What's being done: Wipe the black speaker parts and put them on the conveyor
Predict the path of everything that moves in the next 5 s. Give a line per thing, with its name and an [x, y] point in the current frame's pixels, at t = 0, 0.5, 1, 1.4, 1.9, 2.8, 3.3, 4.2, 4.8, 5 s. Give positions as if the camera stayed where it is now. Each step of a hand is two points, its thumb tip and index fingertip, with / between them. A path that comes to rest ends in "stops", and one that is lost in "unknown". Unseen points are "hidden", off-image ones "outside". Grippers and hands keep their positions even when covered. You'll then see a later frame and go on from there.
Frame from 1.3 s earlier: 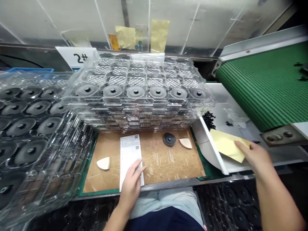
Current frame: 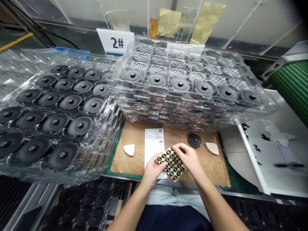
yellow sheet of round black stickers: [172, 164] [171, 171] [170, 170] [170, 172] [171, 173] [170, 173] [174, 171] [170, 169] [171, 173] [173, 170]
round black sticker: hidden hidden hidden hidden hidden [163, 163] [156, 145] [148, 136] stops
left hand: [167, 162]/[164, 155] [164, 161]/[163, 162] [164, 158]/[165, 159] [165, 159]/[166, 160] [165, 159]/[166, 160] [165, 158]/[165, 159] [164, 158]/[165, 161] stops
right hand: [173, 147]/[172, 151] [164, 154]/[169, 160] [169, 155]/[167, 155] [168, 159]/[166, 158] [169, 159]/[167, 158] [166, 163]/[164, 162] [158, 142]/[158, 145] [148, 135]/[148, 136] [147, 134]/[149, 134] [153, 137]/[151, 136]

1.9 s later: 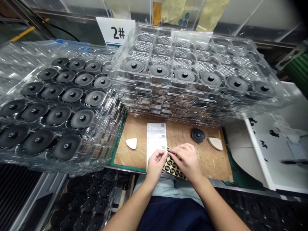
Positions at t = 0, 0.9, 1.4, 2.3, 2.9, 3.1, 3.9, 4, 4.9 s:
yellow sheet of round black stickers: [173, 166] [171, 166] [176, 165] [172, 163] [173, 166] [174, 164] [179, 159] [178, 160] [176, 157]
round black sticker: hidden [165, 157] [158, 139] [150, 131] stops
right hand: [171, 153]/[168, 152] [168, 156]/[165, 155] [160, 136]/[160, 139] [150, 129]/[150, 130] [149, 128]/[151, 128] [155, 132]/[153, 130] [181, 150]/[178, 146] [178, 152]/[175, 149] [176, 155]/[172, 154]

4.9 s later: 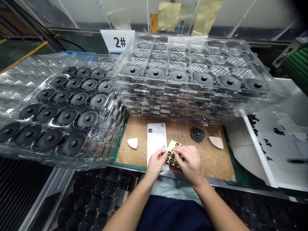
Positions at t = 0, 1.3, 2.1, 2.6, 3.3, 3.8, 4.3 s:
yellow sheet of round black stickers: [175, 155] [176, 166] [175, 169] [174, 168] [183, 163] [174, 152] [173, 154]
round black sticker: [169, 153] [150, 142] stops
left hand: [169, 152]/[170, 153] [169, 153]/[170, 156] [169, 154]/[170, 156] [167, 158]/[169, 162] [169, 157]/[170, 159] stops
right hand: [174, 153]/[171, 152] [148, 139]/[151, 138] [148, 139]/[151, 139] [147, 137]/[149, 135] [177, 150]/[173, 142] [171, 156]/[169, 155] [171, 154]/[171, 157]

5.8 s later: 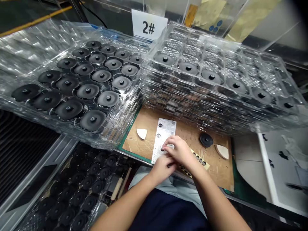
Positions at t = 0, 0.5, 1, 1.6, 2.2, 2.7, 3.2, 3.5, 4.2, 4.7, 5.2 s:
yellow sheet of round black stickers: [195, 162] [194, 164] [194, 162] [193, 161] [195, 162] [196, 161] [192, 156] [193, 155] [186, 159] [186, 153] [185, 154]
black speaker part: hidden hidden hidden hidden hidden outside [230, 165] [222, 160] [219, 161] stops
left hand: [180, 163]/[179, 163] [178, 163]/[176, 162] [178, 163]/[176, 162] [178, 161]/[176, 160] [184, 161]/[179, 161] [186, 160]/[179, 160] [180, 156]/[176, 157] [180, 153]/[176, 155] [180, 158]/[177, 160] [180, 164]/[178, 162] [176, 162]/[176, 164]
right hand: [164, 147]/[164, 149] [156, 145]/[159, 146] [155, 144]/[158, 141] [156, 143]/[158, 140] [264, 153]/[252, 145] unknown

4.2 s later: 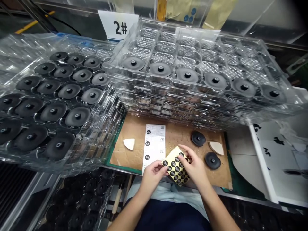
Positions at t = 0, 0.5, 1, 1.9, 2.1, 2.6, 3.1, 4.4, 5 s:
yellow sheet of round black stickers: [177, 167] [176, 160] [176, 160] [175, 159] [175, 159] [179, 164] [178, 161] [187, 181] [187, 183]
round black sticker: hidden [166, 167] [165, 167] [165, 167] [164, 167] [163, 174] [165, 172] [150, 171] [150, 170]
left hand: [170, 167]/[168, 168] [171, 173]/[170, 170] [169, 170]/[168, 173] [168, 169]/[168, 173] [168, 169]/[168, 173] [167, 169]/[167, 172] [169, 170]/[169, 174] [171, 183]/[172, 178] [174, 180]/[172, 177]
right hand: [180, 155]/[179, 146] [170, 170]/[167, 165] [170, 172]/[166, 168] [169, 172]/[165, 169] [170, 170]/[166, 169] [169, 179]/[163, 176] [167, 169]/[167, 172] [148, 168]/[152, 167] [146, 163]/[150, 161]

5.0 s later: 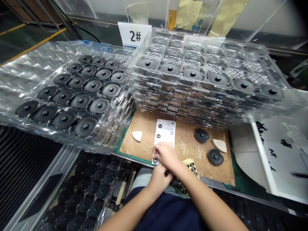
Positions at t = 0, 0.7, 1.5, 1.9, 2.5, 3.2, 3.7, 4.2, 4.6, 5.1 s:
white printed label sheet: [165, 139] [165, 141] [168, 150] [166, 153] [157, 141] [160, 143] stops
yellow sheet of round black stickers: [189, 173] [186, 182] [177, 178] [173, 188] [171, 159] [177, 160] [167, 156] stops
left hand: [177, 170]/[175, 168] [174, 183]/[177, 186] [159, 178]/[165, 180] [157, 183]/[159, 184] [153, 154]/[155, 154] [162, 149]/[162, 147] [164, 150]/[164, 150] [163, 151]/[165, 153] stops
right hand: [151, 154]/[155, 153] [167, 165]/[163, 152] [180, 165]/[173, 167] [171, 139]/[169, 138] [165, 132]/[166, 126] [176, 152]/[169, 149] [169, 148]/[166, 145] [167, 151]/[165, 149] [167, 150]/[165, 150] [169, 149]/[168, 150]

